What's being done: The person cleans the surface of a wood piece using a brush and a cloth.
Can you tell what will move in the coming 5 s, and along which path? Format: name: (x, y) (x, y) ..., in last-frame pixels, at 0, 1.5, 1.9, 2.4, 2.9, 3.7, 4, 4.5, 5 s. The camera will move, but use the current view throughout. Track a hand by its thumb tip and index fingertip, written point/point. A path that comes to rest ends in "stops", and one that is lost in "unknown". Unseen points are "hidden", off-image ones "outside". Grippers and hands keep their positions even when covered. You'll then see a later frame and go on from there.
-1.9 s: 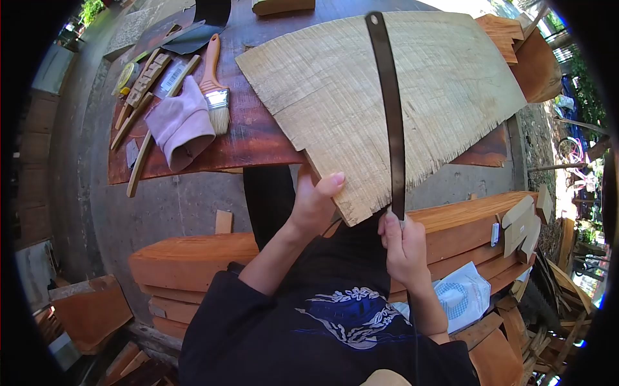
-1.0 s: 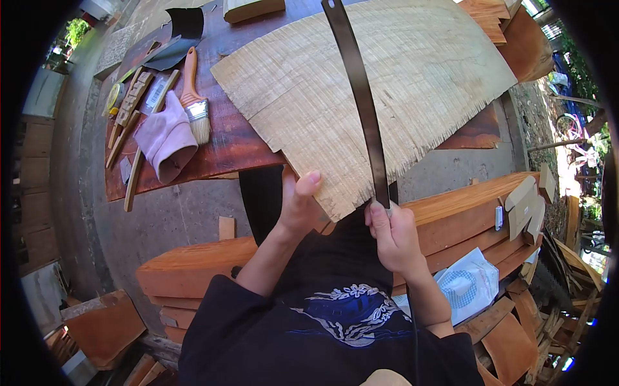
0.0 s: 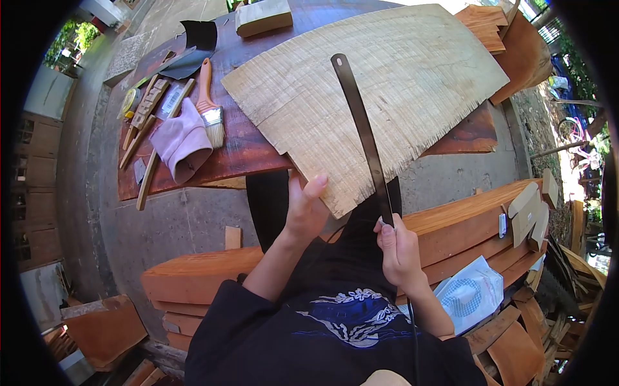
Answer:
dark metal hacksaw blade: (367, 137) (366, 131) (366, 111) (371, 127) (374, 133) (377, 119) (367, 118) (372, 125) (364, 109)
large pale wooden board: (358, 96) (352, 101) (351, 103) (344, 102) (344, 103) stops
left hand: (317, 176)/(327, 146) (323, 176)/(327, 142) (328, 181)/(332, 145) (324, 179)/(329, 142) (325, 178)/(331, 144) (327, 185)/(327, 144) stops
right hand: (384, 225)/(378, 229) (377, 220)/(376, 221) (376, 212)/(374, 219) (378, 221)/(375, 232) (378, 222)/(374, 235) (381, 215)/(377, 227) (376, 212)/(373, 221) (376, 215)/(371, 237) (375, 204)/(371, 222)

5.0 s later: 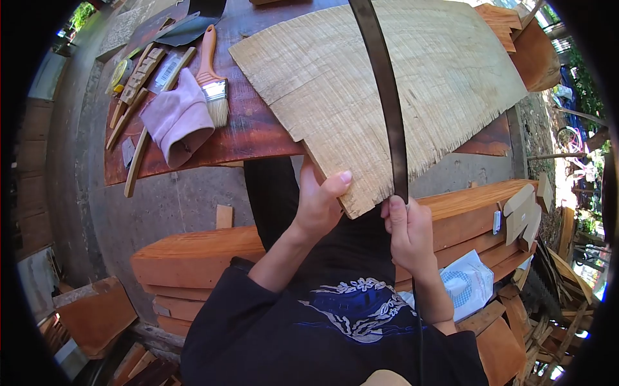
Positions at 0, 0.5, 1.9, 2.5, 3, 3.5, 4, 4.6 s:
dark metal hacksaw blade: (390, 96) (386, 111) (387, 120) (387, 109) (386, 123) (385, 126) (382, 111) (382, 123)
right hand: (394, 200)/(386, 217) (392, 218)/(387, 228) (390, 220)/(390, 221) (391, 210)/(388, 222) (392, 218)/(388, 233) (390, 223)/(386, 234) (389, 213)/(384, 226) (394, 219)/(387, 237)

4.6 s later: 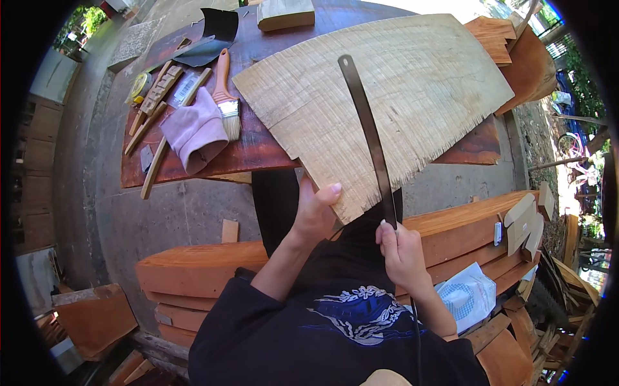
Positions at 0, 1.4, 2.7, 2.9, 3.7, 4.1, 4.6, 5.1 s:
dark metal hacksaw blade: (372, 137) (368, 132) (414, 142) (401, 137) (376, 135) stops
large pale wooden board: (367, 104) (368, 106) (385, 103) (387, 102) (376, 102) (374, 104) (371, 104) (367, 107)
right hand: (385, 222)/(380, 241) (382, 217)/(379, 240) (418, 223)/(405, 231) (411, 226)/(401, 233) (398, 219)/(388, 224) (403, 218)/(397, 225) (404, 218)/(395, 221) (405, 220)/(400, 220)

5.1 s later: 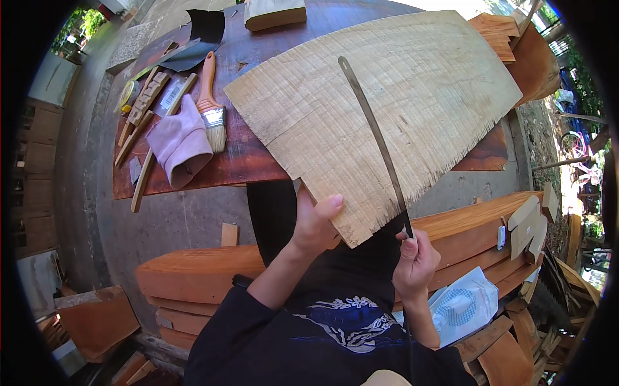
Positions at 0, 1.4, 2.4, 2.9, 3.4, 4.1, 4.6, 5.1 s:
dark metal hacksaw blade: (381, 142) (388, 145) (384, 136) (386, 142) (377, 129) (383, 146) (372, 129) (380, 144)
left hand: (337, 198)/(343, 157) (337, 202)/(342, 157) (334, 197)/(345, 161) (344, 210)/(341, 172) stops
right hand: (407, 236)/(401, 234) (404, 241)/(401, 241) (397, 236)/(394, 241) (396, 237)/(393, 241) (393, 226)/(392, 232) (397, 239)/(395, 246) (394, 228)/(394, 236) (394, 236)/(391, 247)

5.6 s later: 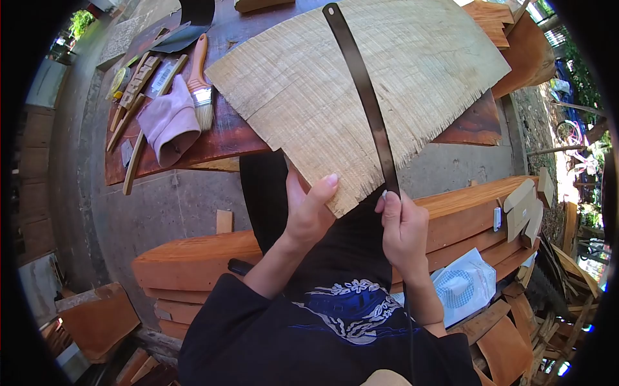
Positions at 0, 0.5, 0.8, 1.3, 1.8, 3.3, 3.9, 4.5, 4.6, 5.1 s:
dark metal hacksaw blade: (368, 96) (376, 114) (376, 108) (377, 117) (371, 110) (357, 114) (415, 125) (365, 113) (364, 119) (365, 107)
right hand: (387, 197)/(382, 212) (388, 209)/(382, 225) (388, 200)/(379, 223) (386, 206)/(378, 226) (380, 206)/(382, 212) (381, 206)/(383, 211) (416, 218)/(407, 232) (386, 207)/(387, 213) (386, 207)/(387, 211) (381, 203)/(383, 207)

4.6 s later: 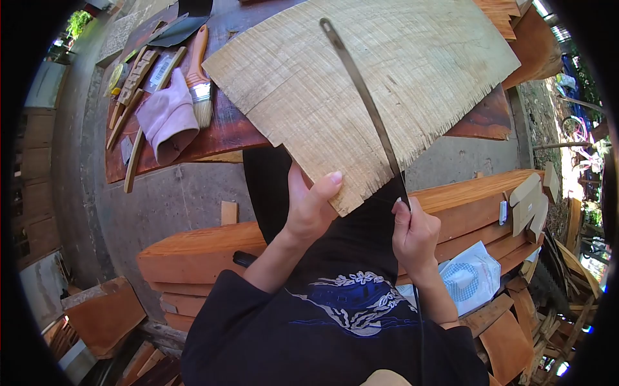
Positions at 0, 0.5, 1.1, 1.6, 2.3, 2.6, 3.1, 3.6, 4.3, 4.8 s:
dark metal hacksaw blade: (372, 110) (374, 97) (370, 101) (371, 103) (379, 107) (369, 95) (372, 107) (375, 110) (384, 94) (377, 95)
left hand: (339, 177)/(337, 134) (331, 176)/(333, 139) (336, 182)/(334, 141) (328, 177)/(331, 138) (328, 176)/(333, 136) (328, 179)/(335, 139) (325, 174)/(329, 134) (324, 172)/(330, 134) (331, 184)/(335, 140) (329, 183)/(337, 141)
right hand: (395, 201)/(396, 206) (390, 197)/(392, 202) (393, 203)/(394, 209) (399, 196)/(392, 222) (395, 197)/(387, 225) (391, 191)/(385, 219) (395, 201)/(387, 224) (386, 205)/(384, 209) (393, 187)/(383, 215) (390, 194)/(380, 218)

